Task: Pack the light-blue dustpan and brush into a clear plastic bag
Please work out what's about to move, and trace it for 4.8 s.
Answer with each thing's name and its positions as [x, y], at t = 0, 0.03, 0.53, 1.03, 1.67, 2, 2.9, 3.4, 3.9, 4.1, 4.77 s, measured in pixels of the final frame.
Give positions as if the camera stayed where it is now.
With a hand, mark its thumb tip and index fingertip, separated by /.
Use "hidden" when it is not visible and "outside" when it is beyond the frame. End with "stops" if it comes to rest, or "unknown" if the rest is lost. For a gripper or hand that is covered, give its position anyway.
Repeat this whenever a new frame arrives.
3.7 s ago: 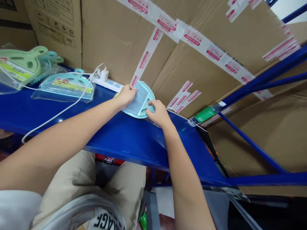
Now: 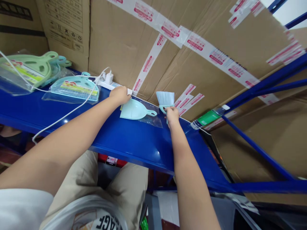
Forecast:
light-blue hand brush: [166, 102] [165, 102] [154, 112] [154, 112] [154, 112] [154, 112] [154, 112] [155, 112] [157, 96] [147, 93] [137, 111]
left hand: [128, 97]/[125, 95] [129, 97]/[126, 96] [130, 101]/[127, 101] [129, 95]/[131, 93] [129, 93]/[131, 96] [129, 94]/[132, 96] [130, 95]/[135, 99] [127, 94]/[133, 97] [126, 91]/[131, 92] [128, 85]/[130, 87] [128, 104]/[129, 97]
right hand: [163, 110]/[164, 108] [163, 110]/[164, 108] [160, 112]/[157, 112] [168, 109]/[169, 108] [168, 106]/[168, 106] [88, 197]/[96, 193] [151, 110]/[149, 111] [158, 120]/[157, 116] [162, 109]/[160, 103] [156, 106]/[152, 100] [148, 113]/[143, 111]

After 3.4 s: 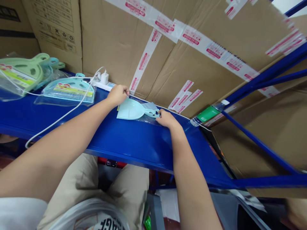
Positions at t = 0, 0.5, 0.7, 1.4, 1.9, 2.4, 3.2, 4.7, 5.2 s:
light-blue dustpan: [132, 111] [132, 111] [132, 111] [132, 111] [131, 112] [135, 102] [140, 97] [145, 94] [145, 94]
light-blue hand brush: [152, 111] [153, 94] [142, 91] [134, 110] [134, 112] [137, 102] [142, 98] [147, 95] [147, 95]
left hand: [123, 94]/[130, 96] [122, 91]/[127, 92] [123, 84]/[126, 87] [125, 104]/[125, 96] [125, 105]/[128, 100] [135, 93]/[133, 97] [136, 99]/[136, 87] [137, 97]/[140, 95] [137, 98]/[140, 98]
right hand: [157, 119]/[155, 114] [160, 107]/[157, 101] [154, 105]/[149, 98] [146, 112]/[140, 110] [144, 110]/[146, 114] [147, 103]/[151, 106] [151, 102]/[156, 103] [154, 99]/[158, 101] [153, 100]/[157, 101]

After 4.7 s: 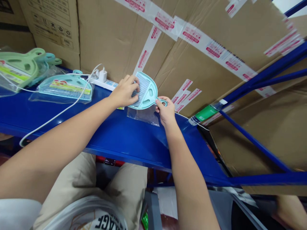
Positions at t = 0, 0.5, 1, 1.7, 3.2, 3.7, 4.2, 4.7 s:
light-blue dustpan: [144, 92] [144, 92] [143, 93] [144, 93] [143, 94] [143, 94] [149, 93] [139, 96]
left hand: [136, 95]/[139, 94] [136, 96]/[138, 96] [133, 94]/[136, 92] [129, 92]/[132, 89] [138, 99]/[140, 97] [133, 93]/[135, 91] [127, 88]/[127, 87] [138, 93]/[138, 92]
right hand: [153, 98]/[157, 100] [152, 99]/[156, 100] [153, 99]/[157, 100] [155, 99]/[159, 100] [152, 99]/[156, 100] [153, 99]/[157, 100] [159, 100]/[165, 100] [154, 102]/[157, 99]

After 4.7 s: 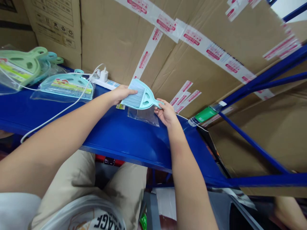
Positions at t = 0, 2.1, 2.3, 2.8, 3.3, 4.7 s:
light-blue dustpan: [140, 96] [120, 91] [127, 90] [137, 89] [139, 89] [141, 91]
light-blue hand brush: [142, 97] [122, 93] [129, 92] [139, 90] [141, 91] [144, 93]
clear plastic bag: [143, 116] [142, 110] [143, 104] [157, 95] [157, 88] [156, 99]
left hand: [138, 93]/[139, 92] [121, 90]/[119, 83] [126, 90]/[126, 87] [133, 86]/[135, 84] [136, 86]/[137, 84] [137, 88]/[139, 85]
right hand: [155, 103]/[157, 100] [141, 111]/[141, 113] [143, 108]/[143, 109] [149, 101]/[148, 103] [150, 100]/[148, 103] [163, 98]/[164, 102]

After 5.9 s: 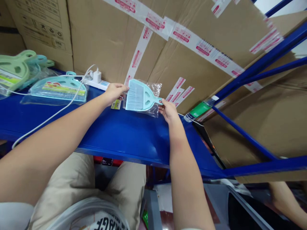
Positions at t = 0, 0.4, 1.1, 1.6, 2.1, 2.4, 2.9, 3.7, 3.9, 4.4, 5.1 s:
light-blue dustpan: [140, 96] [140, 97] [140, 98] [140, 99] [142, 98] [144, 97] [148, 98] [148, 101] [151, 105] [148, 108] [145, 106]
light-blue hand brush: [142, 98] [143, 98] [144, 99] [144, 99] [145, 99] [147, 98] [150, 99] [151, 101] [153, 105] [150, 108] [147, 106]
clear plastic bag: [143, 100] [144, 100] [143, 100] [142, 100] [139, 99] [141, 99] [143, 99] [144, 102] [147, 106] [145, 108] [141, 106]
yellow-green printed label card: [116, 103] [116, 103] [116, 103] [116, 103] [116, 103] [116, 103] [116, 103] [121, 103] [123, 103] [125, 105] [121, 103]
left hand: [130, 90]/[127, 90] [130, 89]/[128, 91] [128, 92]/[128, 93] [127, 92]/[128, 94] [127, 96]/[127, 92] [130, 100]/[130, 94] [121, 99]/[119, 94] [122, 107]/[124, 100] [123, 107]/[122, 102] [125, 107]/[124, 104] [123, 103]/[122, 94]
right hand: [158, 97]/[159, 102] [158, 97]/[159, 103] [158, 100]/[159, 102] [159, 101]/[158, 102] [161, 102]/[160, 102] [164, 101]/[162, 102] [166, 102]/[165, 103] [166, 103]/[164, 103] [169, 105]/[167, 105] [166, 105]/[164, 105] [162, 106]/[160, 105]

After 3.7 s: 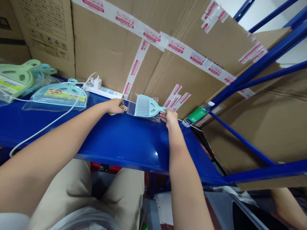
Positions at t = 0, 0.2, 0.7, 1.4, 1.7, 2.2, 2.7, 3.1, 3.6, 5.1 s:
light-blue dustpan: [147, 107] [150, 111] [147, 114] [144, 112] [140, 115] [138, 116] stops
light-blue hand brush: [150, 107] [152, 111] [149, 114] [146, 112] [142, 115] [139, 116] stops
clear plastic bag: [143, 108] [146, 112] [144, 114] [140, 112] [137, 115] [136, 118] [130, 117] [130, 119] [130, 120] [134, 117]
yellow-green printed label card: [121, 109] [123, 109] [124, 111] [121, 108] [118, 105] [122, 105] [121, 105] [117, 111] [120, 114] [133, 112]
left hand: [121, 113]/[124, 106] [123, 113]/[122, 107] [125, 113]/[124, 109] [123, 109]/[122, 100] [120, 101]/[122, 99] [125, 109]/[127, 103] [124, 108]/[128, 98] [125, 113]/[129, 108] [127, 115]/[131, 114] [133, 114]/[133, 107]
right hand: [165, 108]/[163, 109] [167, 111]/[165, 111] [165, 111]/[162, 111] [161, 111]/[159, 111] [157, 112]/[155, 113] [147, 109]/[150, 114] [131, 120]/[130, 116] [133, 118]/[131, 117] [135, 117]/[134, 116] [132, 114]/[135, 113]

